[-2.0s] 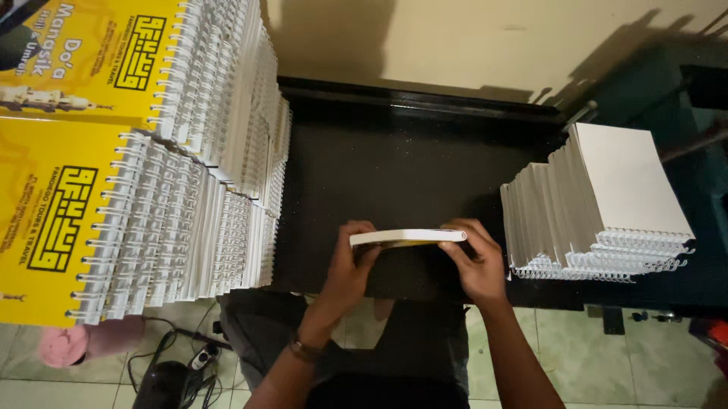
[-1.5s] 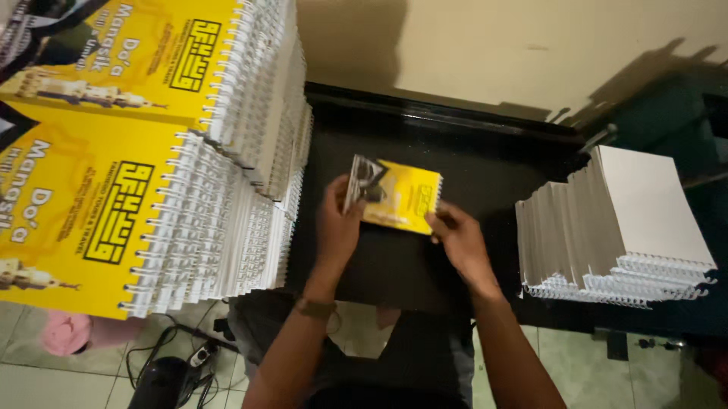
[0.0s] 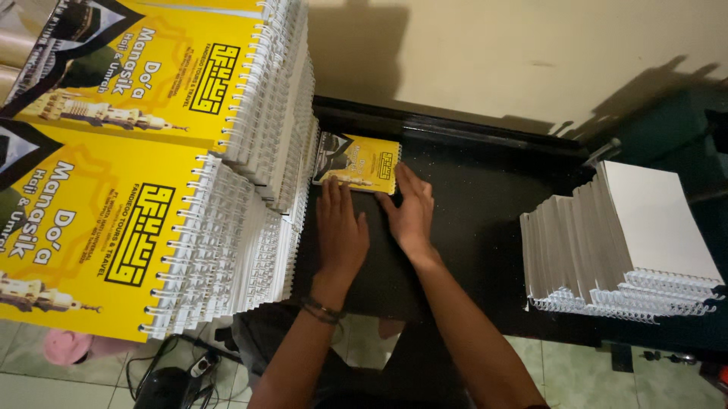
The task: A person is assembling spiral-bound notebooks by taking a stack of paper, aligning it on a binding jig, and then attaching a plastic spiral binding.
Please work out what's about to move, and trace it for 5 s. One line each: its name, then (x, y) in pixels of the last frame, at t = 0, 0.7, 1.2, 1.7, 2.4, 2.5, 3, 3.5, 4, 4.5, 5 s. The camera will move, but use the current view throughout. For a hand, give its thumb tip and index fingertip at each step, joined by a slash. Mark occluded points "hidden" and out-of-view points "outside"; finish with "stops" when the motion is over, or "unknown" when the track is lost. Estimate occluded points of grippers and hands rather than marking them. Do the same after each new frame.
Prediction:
yellow spiral notebook: (657, 222) (657, 222) (663, 228) (643, 265) (453, 273) (452, 272) (459, 273) (452, 246) (451, 235) (456, 197) (456, 175)
left hand: (361, 214)/(346, 182) (375, 236)/(384, 219) (445, 311)/(458, 295) (428, 312)/(443, 302) (455, 281)/(444, 257) (456, 283)/(450, 262) (451, 276)/(454, 257) (432, 265)/(422, 235) (442, 284)/(418, 235) (446, 235)/(432, 193) (450, 211)/(437, 174)
right hand: (379, 195)/(397, 167) (654, 319)/(656, 322) (689, 314)/(683, 288) outside/(703, 343) (471, 281)/(467, 258) (477, 284)/(466, 260) (480, 291)/(477, 263) (475, 206)/(480, 202) (469, 265)/(493, 244) (459, 239)/(487, 211) (458, 217)/(488, 186)

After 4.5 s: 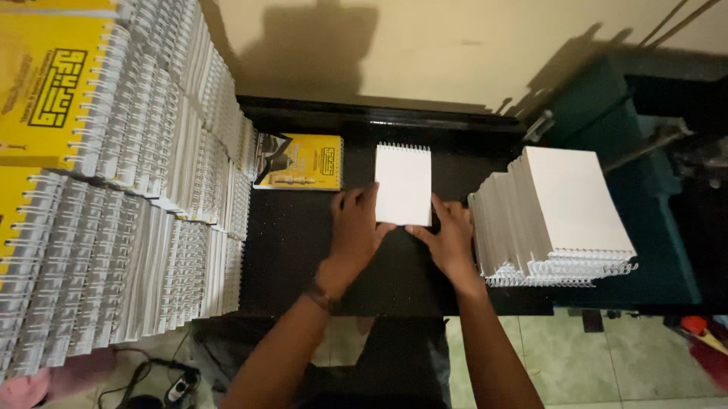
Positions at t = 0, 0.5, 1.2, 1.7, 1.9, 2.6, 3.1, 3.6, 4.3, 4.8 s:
yellow spiral notebook: (403, 184) (401, 162) (401, 163) (401, 163) (402, 162) (402, 164) (402, 164) (403, 165) (390, 269) (386, 270)
left hand: (393, 223)/(374, 183) (395, 199)/(377, 163) (393, 199)/(373, 163) (393, 197)/(373, 161) (394, 195)/(375, 162) (394, 199)/(374, 164) (394, 197)/(375, 167) (395, 198)/(374, 165) (417, 324)/(398, 275) (378, 294)/(372, 276)
right hand: (407, 226)/(432, 194) (403, 204)/(431, 169) (402, 202)/(430, 170) (402, 198)/(430, 169) (404, 199)/(430, 167) (405, 199)/(430, 171) (403, 201)/(430, 171) (404, 202)/(429, 170) (417, 281)/(424, 264) (388, 307)/(428, 239)

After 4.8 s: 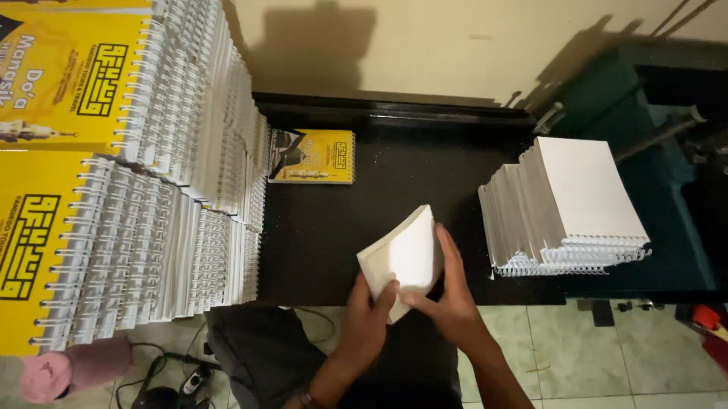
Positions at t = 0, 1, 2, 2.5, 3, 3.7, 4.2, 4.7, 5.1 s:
yellow spiral notebook: (400, 259) (381, 253) (385, 252) (388, 252) (360, 191) (322, 155) (312, 153) stops
left hand: (393, 283)/(386, 266) (373, 282)/(336, 237) (364, 260)/(351, 247) (356, 263)/(356, 248) (324, 203)/(307, 185) (313, 190)/(284, 180) (319, 180)/(284, 171) (320, 193)/(287, 182) (357, 241)/(359, 221)
right hand: (404, 294)/(441, 229) (420, 262)/(421, 234) (419, 267)/(424, 250) (420, 256)/(417, 248) (392, 195)/(399, 181) (356, 157)/(360, 145) (349, 157)/(352, 146) (360, 175)/(372, 164) (596, 253)/(592, 234)

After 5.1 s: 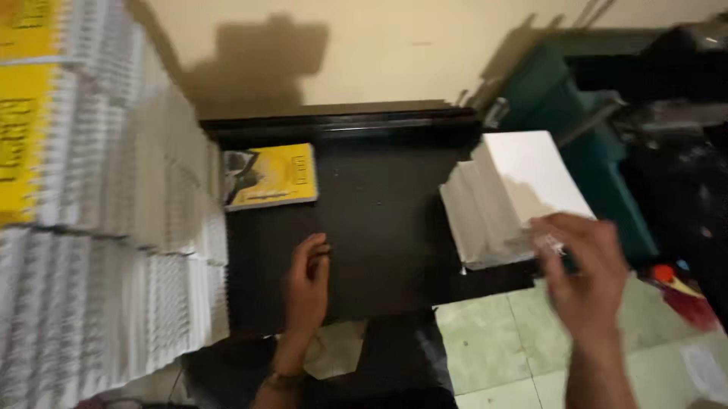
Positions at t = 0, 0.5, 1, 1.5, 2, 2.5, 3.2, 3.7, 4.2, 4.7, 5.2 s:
yellow spiral notebook: (537, 182) (548, 187) (419, 266) (360, 270) (370, 265) (381, 235) (379, 235) (371, 172) (368, 167) stops
left hand: (323, 258)/(323, 237) (331, 261)/(336, 245) (286, 271)/(295, 264) (366, 266)/(359, 248) (364, 271)/(341, 232) (357, 257)/(344, 237) (372, 287)/(343, 239) (364, 209)/(344, 178) (362, 200)/(344, 177) stops
right hand: (542, 239)/(537, 222) (579, 234)/(576, 220) (476, 259)/(462, 245) (361, 274)/(355, 256) (382, 269)/(375, 251) (388, 195)/(385, 184) (392, 289)/(421, 240) (384, 212)/(401, 183) (382, 202)/(397, 174) stops

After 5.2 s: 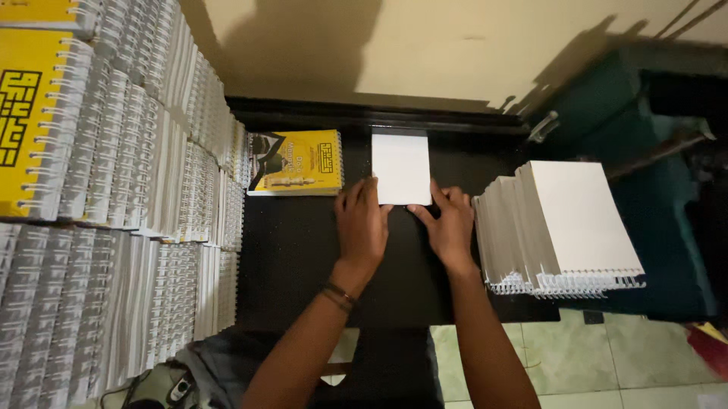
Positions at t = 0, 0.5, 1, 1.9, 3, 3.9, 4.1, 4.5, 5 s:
yellow spiral notebook: (400, 169) (402, 169) (403, 170) (400, 270) (365, 275) (376, 276) (375, 273) (374, 286) (370, 281)
left hand: (389, 204)/(375, 178) (390, 204)/(375, 180) (391, 205)/(375, 180) (395, 323)/(373, 282) (349, 300)/(344, 278) (359, 292)/(343, 272) (345, 287)/(346, 272) (363, 300)/(339, 261) (350, 291)/(340, 264)
right hand: (410, 207)/(430, 179) (411, 206)/(431, 180) (414, 207)/(432, 180) (445, 291)/(438, 280) (463, 267)/(447, 255) (410, 284)/(415, 253) (418, 276)/(428, 259) (412, 285)/(411, 271) (412, 281)/(411, 270)

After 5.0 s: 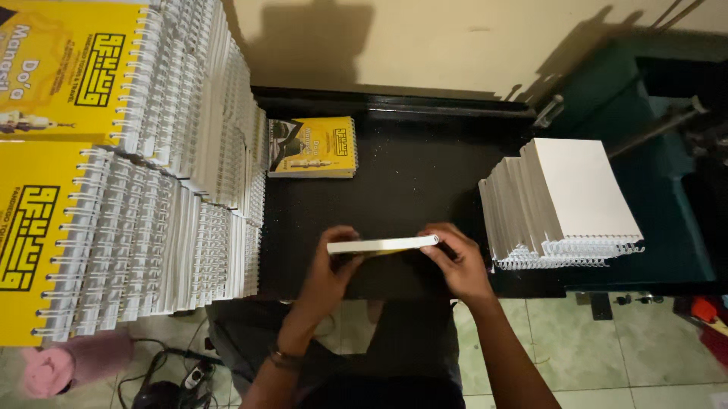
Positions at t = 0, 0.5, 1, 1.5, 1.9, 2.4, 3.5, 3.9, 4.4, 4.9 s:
yellow spiral notebook: (382, 244) (368, 215) (313, 146) (303, 146) (298, 143) (313, 170) (282, 163) stops
left hand: (362, 257)/(353, 231) (341, 226)/(309, 204) (298, 191)/(272, 183) (322, 169)/(293, 163) (331, 157)/(293, 148) (313, 200)/(277, 187) (298, 184)/(247, 195) (311, 193)/(262, 202) (296, 193)/(250, 196) (301, 192)/(258, 195)
right hand: (421, 247)/(420, 237) (405, 213)/(407, 199) (351, 140)/(355, 139) (335, 143)/(344, 139) (319, 135)/(337, 123) (333, 181)/(342, 174) (310, 151)/(314, 139) (309, 128)/(315, 119) (310, 135)/(320, 131) (315, 171)/(312, 167)

